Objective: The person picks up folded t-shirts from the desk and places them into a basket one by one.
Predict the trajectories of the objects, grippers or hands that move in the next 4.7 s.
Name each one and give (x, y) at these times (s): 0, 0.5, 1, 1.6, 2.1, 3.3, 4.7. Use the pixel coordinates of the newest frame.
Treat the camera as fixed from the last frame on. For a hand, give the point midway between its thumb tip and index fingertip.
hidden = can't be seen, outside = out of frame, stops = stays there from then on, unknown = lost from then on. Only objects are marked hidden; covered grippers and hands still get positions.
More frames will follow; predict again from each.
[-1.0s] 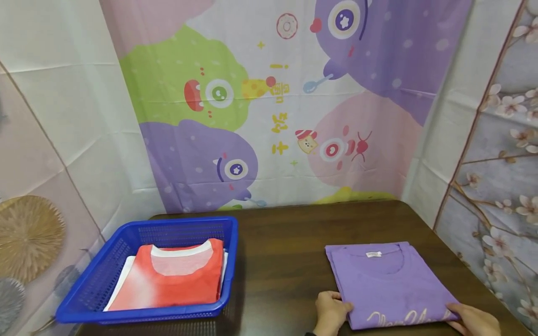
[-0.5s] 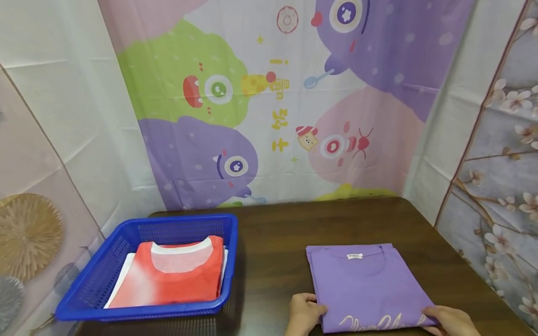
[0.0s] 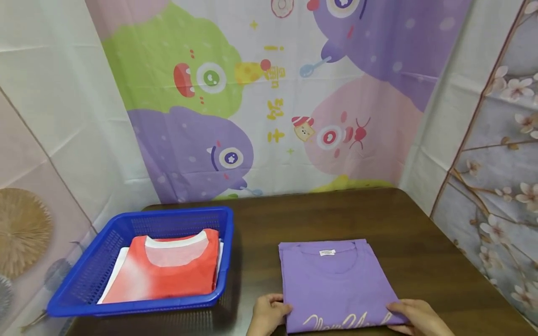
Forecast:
folded purple t-shirt: (336, 284) (336, 285) (318, 291) (306, 296) (305, 296) (302, 296) (300, 290)
left hand: (287, 295) (285, 277) (267, 285) (254, 282) (257, 267) (258, 264) (248, 262)

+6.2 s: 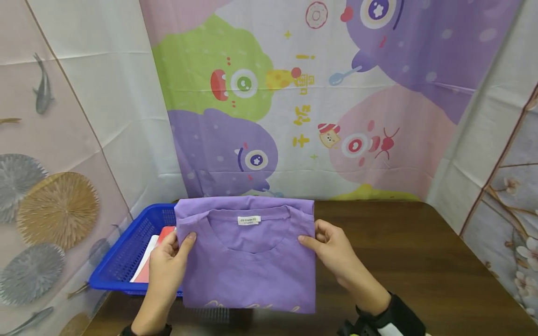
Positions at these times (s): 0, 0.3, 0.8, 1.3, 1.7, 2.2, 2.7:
folded purple t-shirt: (247, 259) (229, 252) (188, 236) (166, 233) (169, 243) (170, 251) (175, 250)
left hand: (196, 228) (179, 221) (141, 205) (118, 201) (125, 214) (124, 232) (130, 233)
right hand: (296, 233) (280, 230) (247, 221) (226, 219) (226, 232) (222, 242) (233, 241)

